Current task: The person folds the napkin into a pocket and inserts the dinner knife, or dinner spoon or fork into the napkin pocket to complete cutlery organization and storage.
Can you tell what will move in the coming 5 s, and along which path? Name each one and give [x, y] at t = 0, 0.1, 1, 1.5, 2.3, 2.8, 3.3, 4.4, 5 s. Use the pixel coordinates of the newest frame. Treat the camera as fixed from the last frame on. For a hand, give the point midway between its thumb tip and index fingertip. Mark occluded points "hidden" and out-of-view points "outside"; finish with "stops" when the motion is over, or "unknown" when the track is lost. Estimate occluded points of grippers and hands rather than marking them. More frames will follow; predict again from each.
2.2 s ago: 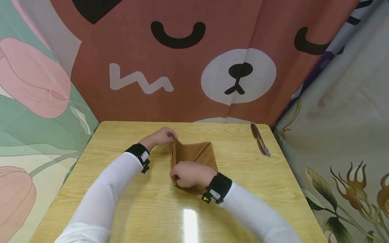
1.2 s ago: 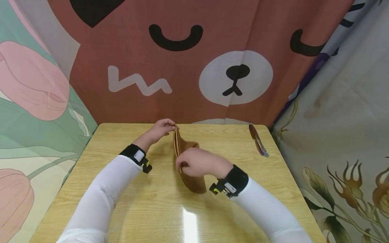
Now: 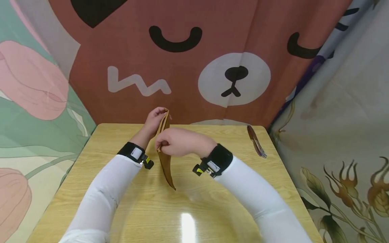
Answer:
brown cloth napkin: [165, 154] [164, 155] [153, 157] [163, 161] [169, 165] [172, 169] [179, 171] [189, 173] [188, 173]
left hand: [168, 112] [166, 112] [168, 120] [178, 123] [179, 128] [185, 133] [193, 136] [206, 148] [209, 152]
right hand: [161, 150] [158, 151] [158, 162] [174, 166] [184, 175] [191, 180] [199, 184] [210, 193] [213, 195]

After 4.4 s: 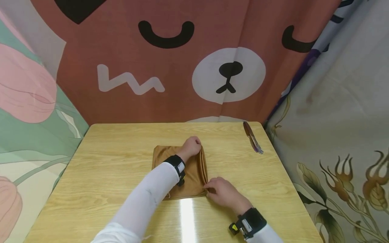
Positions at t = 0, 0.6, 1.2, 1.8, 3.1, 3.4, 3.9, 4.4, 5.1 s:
right hand: [207, 192] [209, 194] [203, 191] [198, 193] [197, 194] [194, 183] [196, 159] [197, 161] [191, 190]

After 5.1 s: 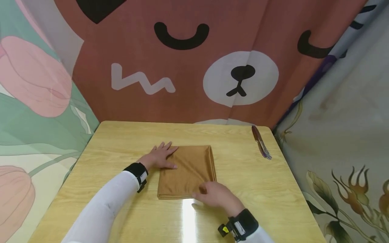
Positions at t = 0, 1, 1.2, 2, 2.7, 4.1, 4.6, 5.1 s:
brown cloth napkin: [187, 172] [191, 171] [192, 170] [193, 164] [190, 166] stops
left hand: [179, 157] [170, 158] [170, 160] [168, 171] [169, 184] [169, 186] [180, 186] [183, 189]
right hand: [198, 192] [208, 181] [210, 180] [211, 161] [207, 158] [203, 150] [193, 173] [195, 190]

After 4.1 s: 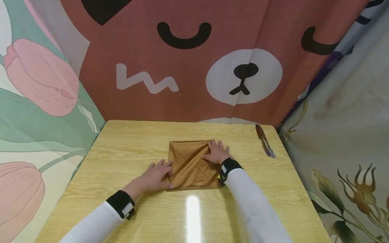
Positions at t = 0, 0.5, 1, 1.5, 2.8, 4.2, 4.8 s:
left hand: [173, 183] [183, 183] [186, 186] [189, 186] [186, 183] [174, 181] [170, 184]
right hand: [206, 149] [196, 171] [198, 187] [198, 187] [199, 182] [203, 181] [217, 181]

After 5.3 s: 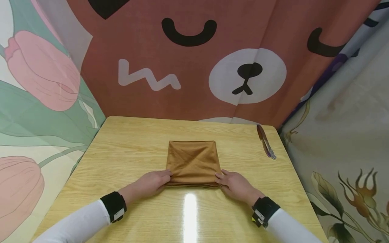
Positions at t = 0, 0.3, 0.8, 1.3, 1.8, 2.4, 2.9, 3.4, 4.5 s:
left hand: [168, 185] [167, 185] [171, 179] [171, 173] [173, 167] [171, 163] [174, 161] [174, 159] [171, 160]
right hand: [219, 184] [219, 185] [221, 185] [224, 179] [226, 172] [223, 167] [222, 166] stops

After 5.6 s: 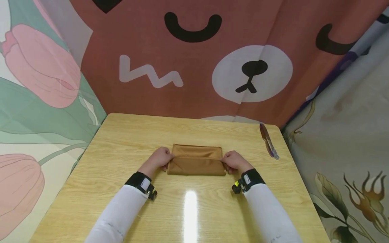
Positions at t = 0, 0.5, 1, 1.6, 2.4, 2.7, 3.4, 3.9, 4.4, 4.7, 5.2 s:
left hand: [173, 158] [173, 159] [174, 154] [182, 152] [182, 153] [178, 152] [179, 151] [178, 156] [176, 164] [176, 167] [177, 170]
right hand: [224, 162] [225, 163] [222, 157] [216, 153] [216, 155] [217, 151] [221, 153] [222, 160] [224, 169] [223, 173] [223, 176]

